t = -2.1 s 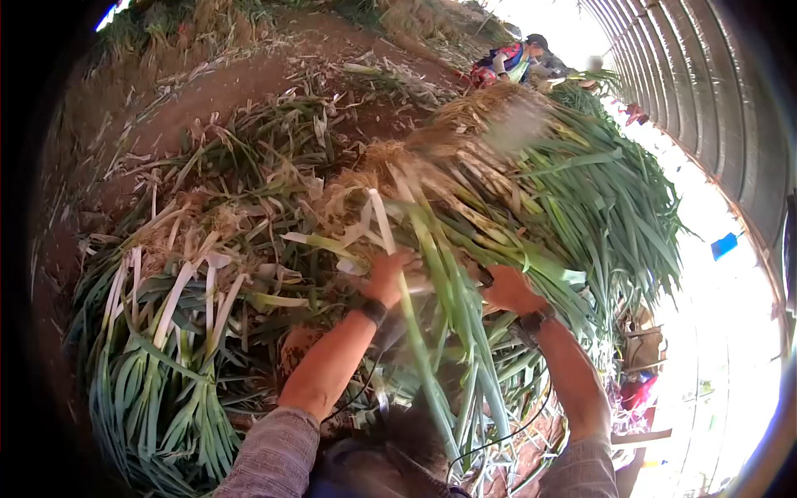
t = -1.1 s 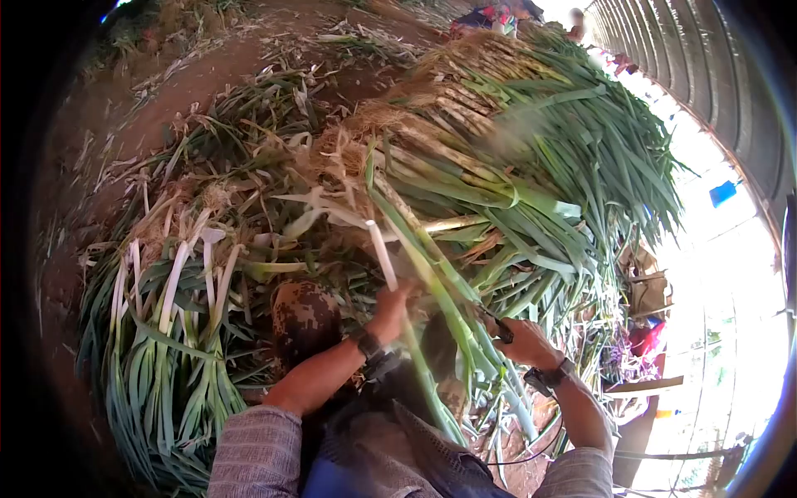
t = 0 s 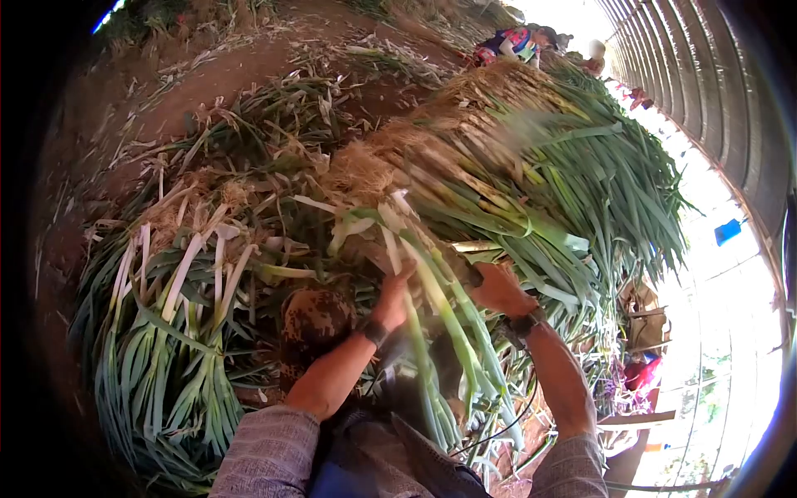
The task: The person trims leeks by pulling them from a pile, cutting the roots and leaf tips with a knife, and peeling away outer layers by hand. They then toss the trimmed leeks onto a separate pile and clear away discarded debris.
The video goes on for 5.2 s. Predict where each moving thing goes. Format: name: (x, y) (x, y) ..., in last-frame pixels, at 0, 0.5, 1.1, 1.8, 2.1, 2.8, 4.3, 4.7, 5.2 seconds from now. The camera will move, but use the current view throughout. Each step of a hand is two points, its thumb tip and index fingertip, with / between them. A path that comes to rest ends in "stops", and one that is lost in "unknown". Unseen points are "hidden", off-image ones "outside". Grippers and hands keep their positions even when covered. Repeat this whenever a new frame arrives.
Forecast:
black-handled trimming knife: (462, 269) (455, 285) (493, 334) (472, 303) (467, 290) (494, 329) (455, 267) (488, 294) (443, 261)
bunch of leeks: (433, 305) (427, 305) (420, 316) (424, 314) (421, 316) (421, 320) (430, 308) (409, 293) (396, 298)
left hand: (413, 257)/(415, 263) (407, 270)/(414, 277) (378, 253)/(404, 263) (393, 254)/(419, 277) (411, 274)/(415, 273) (411, 282)/(413, 280) (418, 268)/(427, 265) (386, 240)/(409, 247) (356, 235)/(410, 268)
right hand: (469, 286)/(473, 276) (465, 293)/(470, 283) (503, 347)/(507, 338) (475, 318)/(481, 295) (478, 305)/(476, 286) (510, 335)/(508, 329) (456, 276)/(461, 269) (496, 305)/(490, 287) (453, 271)/(456, 251)

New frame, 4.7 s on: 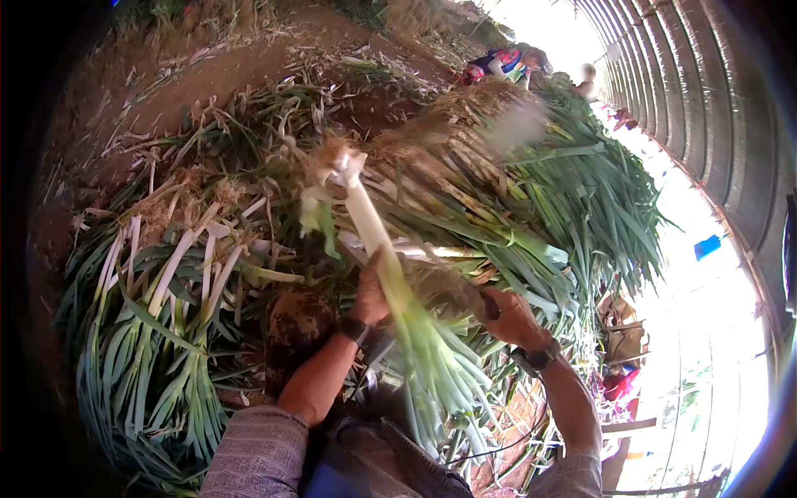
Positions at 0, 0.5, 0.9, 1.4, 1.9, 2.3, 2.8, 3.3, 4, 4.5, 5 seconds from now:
black-handled trimming knife: (473, 299) (434, 266) (424, 250) (426, 266) (429, 289) (478, 353) (455, 323) (467, 327) (481, 315) (488, 324) (459, 328)
bunch of leeks: (398, 296) (388, 300) (391, 291) (396, 294) (392, 304) (354, 264) hidden hidden hidden hidden hidden
thick leek: hidden hidden hidden hidden hidden hidden hidden (435, 248) (461, 252) (420, 256) (415, 254)
left hand: (379, 245)/(400, 253) (351, 238)/(403, 271) (372, 251)/(402, 263) (391, 262)/(396, 255) (391, 265)/(390, 262) (330, 215)/(334, 215) unknown
right hand: (481, 310)/(476, 293) (443, 275)/(446, 256) (433, 255)/(435, 245) (443, 277)/(446, 263) (439, 305)/(439, 284) (489, 372)/(490, 358) (467, 353)/(469, 336) (480, 349)/(479, 333) (483, 337)/(486, 325) (492, 347)/(494, 334) (468, 343)/(471, 332)

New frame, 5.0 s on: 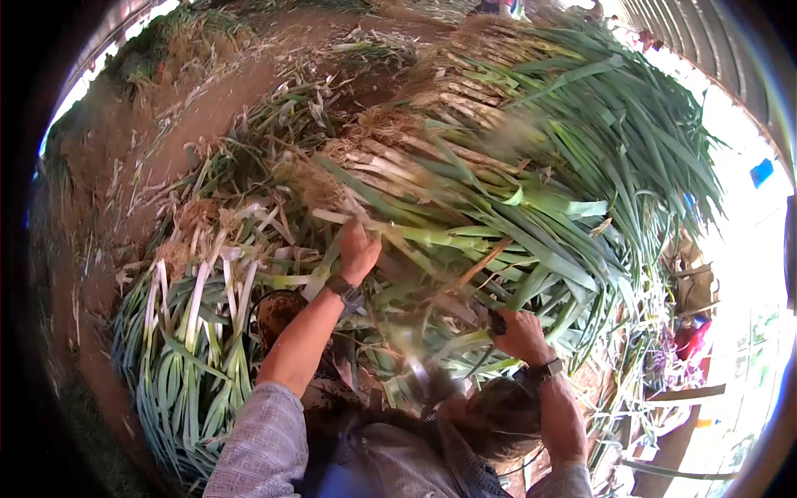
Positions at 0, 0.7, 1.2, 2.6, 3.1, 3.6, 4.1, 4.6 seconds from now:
black-handled trimming knife: (481, 311) (527, 307) (565, 309) (471, 316) (475, 301) (466, 314) (450, 289) (451, 280)
thick leek: (417, 234) (430, 230) (366, 202) (404, 245) (425, 233) (424, 275) (419, 267) (411, 261)
left hand: (378, 228)/(367, 216) (426, 221)/(425, 223) (338, 162)/(356, 165) (413, 227)/(411, 228) (409, 206)/(421, 210) (419, 268)/(417, 269) (417, 275)/(422, 274) (412, 273)/(418, 275)
right hand: (492, 328)/(496, 314) (543, 330)/(544, 312) (566, 349)/(574, 332) (485, 333)/(489, 322) (483, 325)/(493, 312) (479, 328)/(483, 320) (463, 306)/(465, 293) (456, 286)/(461, 271)

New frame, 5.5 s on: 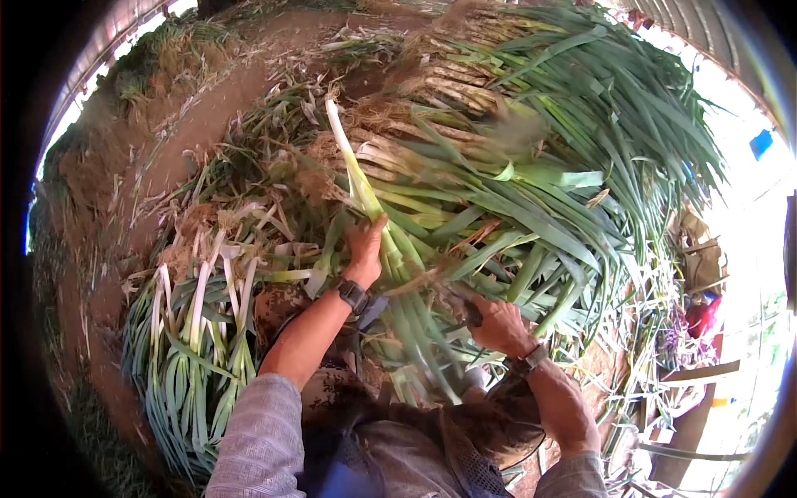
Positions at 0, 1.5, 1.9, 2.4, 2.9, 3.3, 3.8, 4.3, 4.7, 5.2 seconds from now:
black-handled trimming knife: (456, 303) (465, 254) (463, 251) (470, 253) (469, 245) (466, 239) (474, 239) (470, 240) (477, 247) (475, 274)
thick leek: (382, 227) (401, 219) (411, 219) (388, 205) (409, 245) (413, 244) (414, 258) (397, 267) (391, 251) (269, 139)
left hand: (383, 210)/(378, 208) (401, 207)/(397, 204) (416, 205)/(412, 193) (369, 137)/(374, 143) (400, 188)/(414, 212) (412, 213)/(416, 216) (410, 220)/(416, 230) (389, 213)/(412, 254) (383, 206)/(402, 259) (218, 34)/(280, 98)
right hand: (469, 312)/(469, 300) (472, 285)/(483, 268) (470, 276)/(481, 258) (465, 290)/(484, 269) (481, 270)/(488, 252) (478, 268)/(485, 250) (485, 273)/(492, 256) (482, 277)/(490, 255) (467, 288)/(495, 263) (481, 296)/(487, 271)

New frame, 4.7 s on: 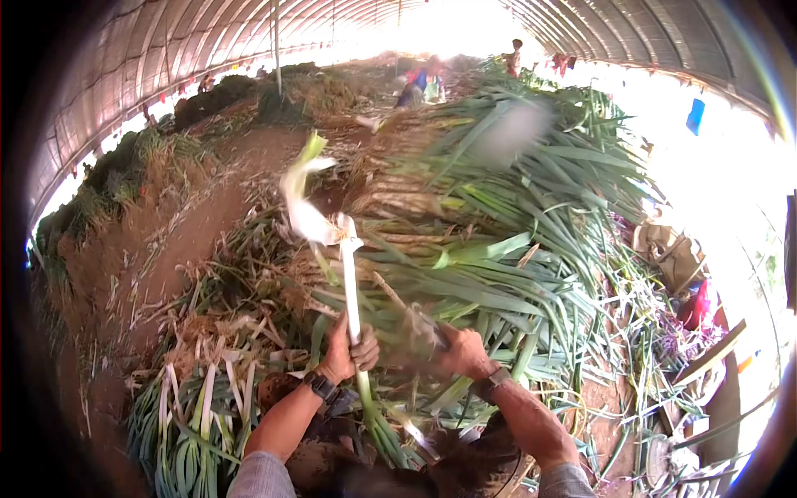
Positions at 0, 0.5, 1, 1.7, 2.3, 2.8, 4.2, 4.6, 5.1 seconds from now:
black-handled trimming knife: (421, 322) (433, 346) (435, 359) (450, 366) (457, 361) (442, 354) (451, 355) (428, 348) (396, 345)
thick leek: (355, 336) (263, 257) (176, 309) (197, 385) stops
slender leek: hidden hidden (374, 333) (378, 337) (391, 327) (399, 330) (374, 328) (365, 326) (371, 354)
left hand: (343, 304)/(362, 340) (225, 203)/(264, 240) (185, 304)/(176, 303) (361, 329)/(363, 330) (369, 311)/(374, 311) (385, 322)/(403, 323) (344, 315)/(348, 315) (337, 310)/(349, 308) (355, 325)/(366, 334)
right hand: (419, 355)/(440, 332) (441, 363)/(443, 342) (455, 370)/(456, 357) (463, 378)/(461, 371) (467, 374)/(468, 361) (454, 364)/(457, 352) (461, 369)/(460, 356) (440, 358)/(437, 344) (408, 354)/(405, 337)

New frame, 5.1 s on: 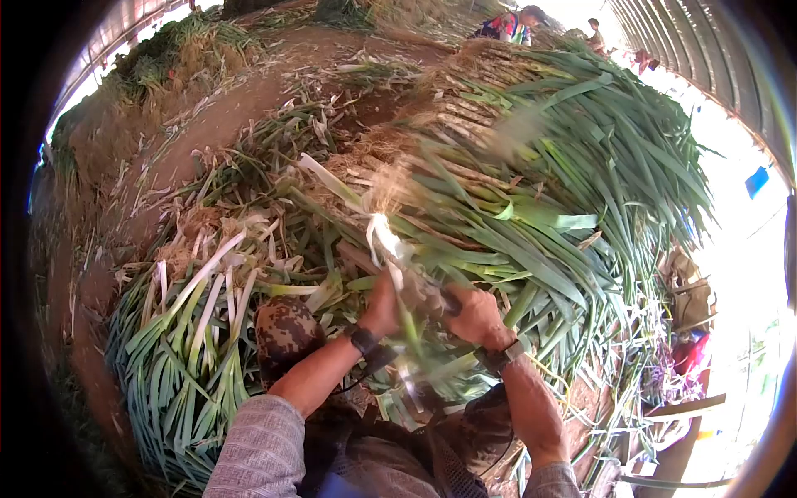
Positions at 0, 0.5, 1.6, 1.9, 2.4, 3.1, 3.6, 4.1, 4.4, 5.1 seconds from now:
black-handled trimming knife: (433, 294) (434, 295) (444, 299) (449, 290) (431, 280) (412, 274) (408, 253) (449, 261) (482, 275) (511, 299)
slender leek: (401, 296) (385, 293) (69, 169) (147, 248) hidden hidden hidden hidden hidden hidden
left hand: (390, 257)/(401, 271) (374, 255)/(385, 276) unknown
right hand: (444, 308)/(445, 287) (446, 311)/(450, 289) (457, 323)/(459, 303) (457, 312)/(462, 299) (441, 297)/(449, 287) (415, 281)/(428, 279) (422, 268)/(427, 255) (465, 266)/(469, 262) (492, 289)/(498, 280) (514, 321)/(521, 307)

